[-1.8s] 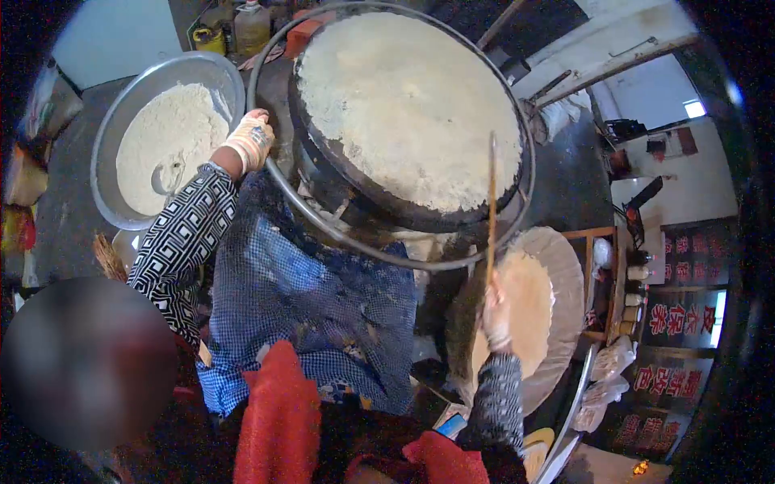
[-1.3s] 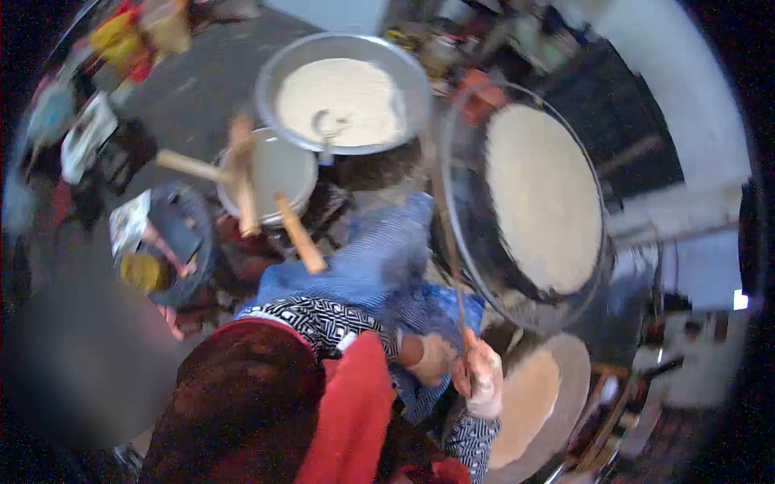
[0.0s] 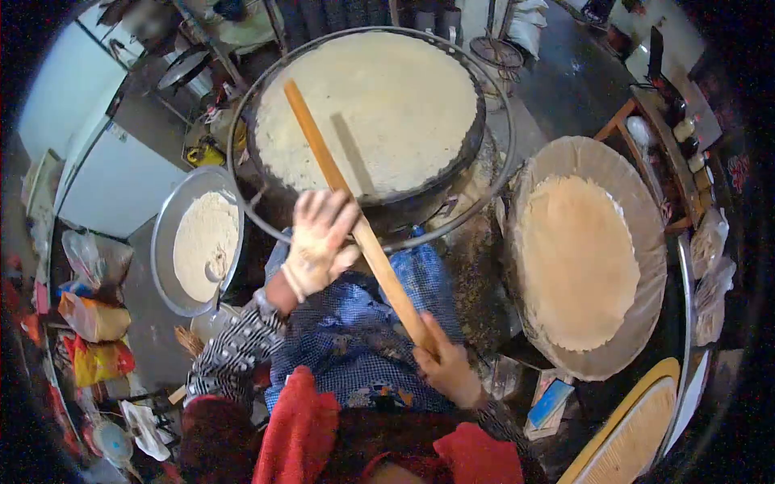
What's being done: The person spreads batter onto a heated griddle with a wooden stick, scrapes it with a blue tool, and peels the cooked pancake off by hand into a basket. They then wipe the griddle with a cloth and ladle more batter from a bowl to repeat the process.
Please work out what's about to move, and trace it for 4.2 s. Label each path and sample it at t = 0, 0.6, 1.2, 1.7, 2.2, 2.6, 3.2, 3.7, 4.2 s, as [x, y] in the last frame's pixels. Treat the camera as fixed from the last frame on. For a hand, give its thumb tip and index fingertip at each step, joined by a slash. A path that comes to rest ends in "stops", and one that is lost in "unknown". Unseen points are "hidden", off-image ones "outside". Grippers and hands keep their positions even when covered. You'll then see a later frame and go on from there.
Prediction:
long flat wooden spreading stick: [360, 224] [361, 179] [456, 219] [317, 205] [281, 198] [333, 212] [394, 210] [370, 180] [369, 134]
left hand: [358, 251]/[356, 205] [356, 167]/[346, 131] [454, 218]/[461, 163] [311, 191]/[296, 154] [290, 248]/[282, 235] [374, 296]/[363, 258] [392, 215]/[391, 172] [373, 193]/[362, 133] [371, 136]/[364, 107]
right hand: [416, 352]/[427, 316] [398, 255]/[394, 233] [445, 333]/[463, 310] [359, 285]/[357, 258] [332, 278]/[333, 249] [395, 317]/[397, 283] [429, 306]/[422, 285] [399, 287]/[405, 253] [394, 191]/[393, 177]

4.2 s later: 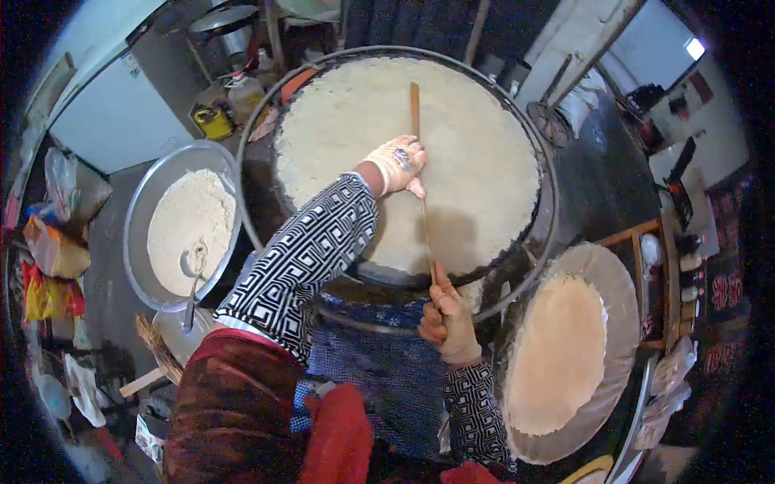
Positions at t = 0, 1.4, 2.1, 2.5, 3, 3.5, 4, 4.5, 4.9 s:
long flat wooden spreading stick: [423, 200] [478, 327] [303, 285] [501, 218] [348, 293] [472, 297] [346, 238] [456, 336] [352, 301]
left hand: [419, 196]/[421, 156] [476, 315]/[500, 275] [285, 262]/[277, 216] [322, 311]/[314, 295] [384, 396]/[395, 370] [472, 279]/[485, 240] [335, 202]/[337, 165] [450, 338]/[473, 284] [343, 281]/[346, 234]
right hand: [437, 289]/[436, 264] [447, 432]/[458, 408] [357, 373]/[360, 342] [512, 306]/[520, 283] [404, 399]/[407, 369] [455, 400]/[454, 372] [370, 339]/[368, 310] [420, 443]/[438, 419] [380, 407]/[384, 378]

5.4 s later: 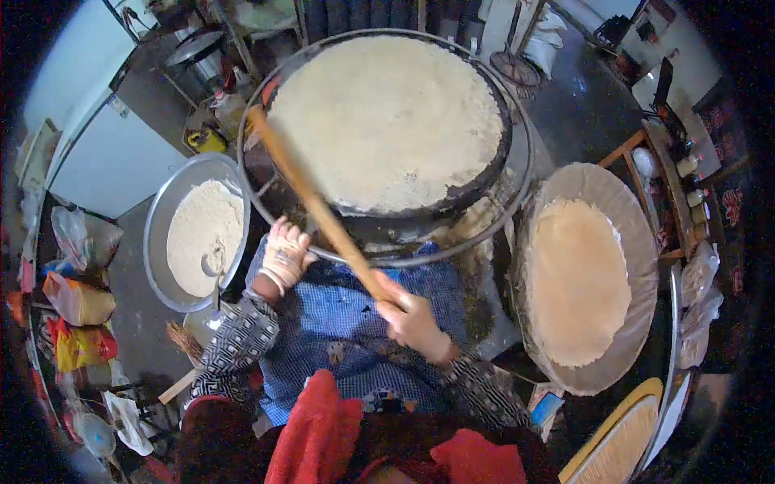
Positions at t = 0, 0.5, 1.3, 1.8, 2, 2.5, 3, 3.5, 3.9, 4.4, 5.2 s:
long flat wooden spreading stick: [321, 212] [405, 224] [289, 211] [486, 196] [453, 143] [369, 137] [382, 191] [356, 190] [258, 339] [252, 354] [252, 354]
left hand: [312, 260]/[304, 240] [410, 261]/[411, 214] [276, 189]/[266, 155] [482, 181]/[480, 154] [445, 129]/[438, 107] [355, 125]/[344, 101] [284, 239]/[279, 213] [410, 295]/[394, 290] [173, 430]/[186, 416] [177, 445]/[187, 441] outside
right hand: [380, 305]/[377, 274] [447, 358]/[454, 328] [344, 268]/[341, 244] [483, 281]/[489, 262] [479, 208]/[474, 198] [404, 190]/[403, 175] [447, 261]/[444, 239] [414, 275]/[411, 249] [295, 354]/[292, 342] [373, 313]/[371, 301] [542, 401]/[560, 403]

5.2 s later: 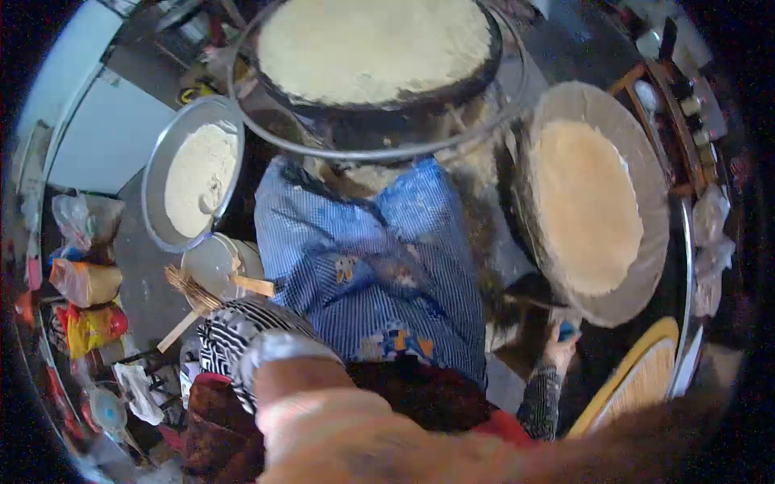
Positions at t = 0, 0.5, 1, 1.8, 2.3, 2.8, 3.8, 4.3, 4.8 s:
blue scraper: [566, 330] [550, 328] [521, 248] [338, 98] [344, 80] [339, 86] [334, 80] [337, 87] [339, 88]
round rotating griddle with metal ring: [378, 54] [378, 54] [378, 54] [378, 54] [363, 45] [353, 48] [325, 42] [330, 36] [338, 36]
left hand: outside outside outside [244, 157]/[243, 121] [278, 142]/[275, 140] [395, 214]/[390, 211] [208, 105]/[216, 82] [293, 151]/[290, 153] [276, 184]/[266, 175]
right hand: [559, 329]/[578, 334] [529, 340]/[559, 328] [531, 262]/[521, 255] [383, 126]/[364, 104] [376, 95]/[362, 83] [378, 87]/[368, 81] [369, 83]/[366, 80] [368, 87]/[366, 84] [370, 84]/[371, 82]

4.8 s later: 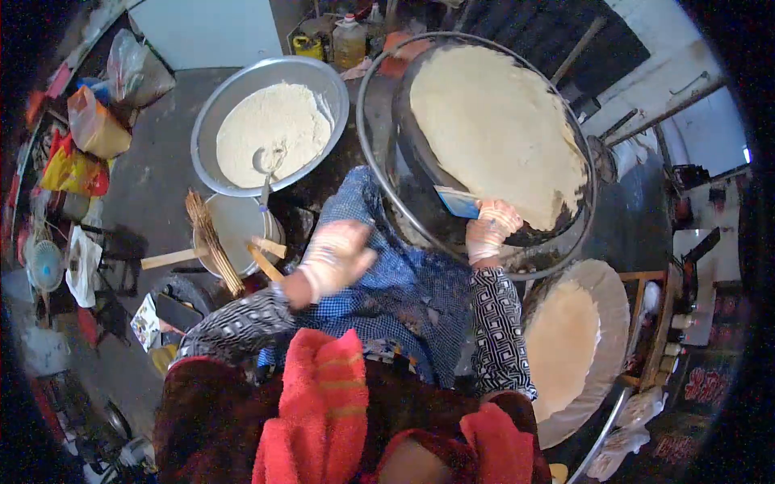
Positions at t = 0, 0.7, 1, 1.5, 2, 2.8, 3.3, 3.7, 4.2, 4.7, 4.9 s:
blue scraper: [460, 202] [435, 171] [437, 161] [441, 148] [443, 149] [447, 149] [452, 143] [450, 145] [589, 352] [504, 306] [491, 271]
round rotating griddle with metal ring: [487, 145] [487, 145] [487, 144] [484, 150] [486, 150] [499, 157] [493, 166] stops
large thin pale pancake: [496, 131] [505, 134] [511, 134] [510, 132] [509, 131] [511, 128] [517, 134] [518, 147] [512, 157] stops
left hand: [370, 253]/[364, 236] [301, 194]/[298, 181] [360, 169]/[370, 141] [430, 298]/[443, 271] [372, 188]/[370, 178] [366, 147]/[365, 122] [438, 355]/[444, 340] [403, 299]/[411, 280] [369, 219]/[378, 199] [414, 283]/[428, 266] [414, 261]/[427, 239]
right hand: [479, 207]/[481, 207] [458, 190]/[447, 171] [460, 183]/[452, 166] [459, 170]/[458, 157] [461, 178]/[460, 161] [464, 170]/[466, 157] [469, 162]/[468, 156] [469, 167]/[468, 158] [573, 360]/[584, 356] [510, 331]/[516, 317] [497, 286]/[499, 273]

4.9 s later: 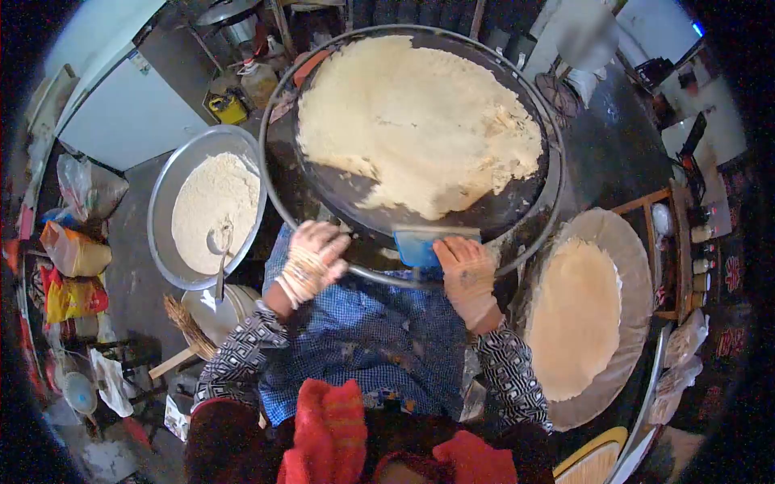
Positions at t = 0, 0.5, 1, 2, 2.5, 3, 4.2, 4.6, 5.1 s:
blue scraper: [430, 247] [358, 141] [394, 132] [453, 119] [343, 153] hidden [502, 265] [403, 248] [353, 183]
large thin pale pancake: [415, 125] [437, 109] [422, 87] [482, 89] [457, 72] [497, 76] [428, 117] [428, 117] [405, 107]
left hand: [345, 266]/[348, 240] [323, 241]/[325, 216] [337, 130]/[322, 77] [423, 54]/[421, 55] [411, 54]/[400, 42] [430, 41]/[429, 31] [399, 277]/[388, 265] [373, 324]/[371, 319] [376, 327]/[379, 317]
right hand: [445, 260]/[440, 245] [376, 151]/[382, 144] [392, 135]/[392, 124] [465, 131]/[470, 123] [357, 159]/[358, 157] [471, 94]/[474, 85] [497, 297]/[503, 279] [413, 276]/[412, 257] [377, 195]/[371, 182]

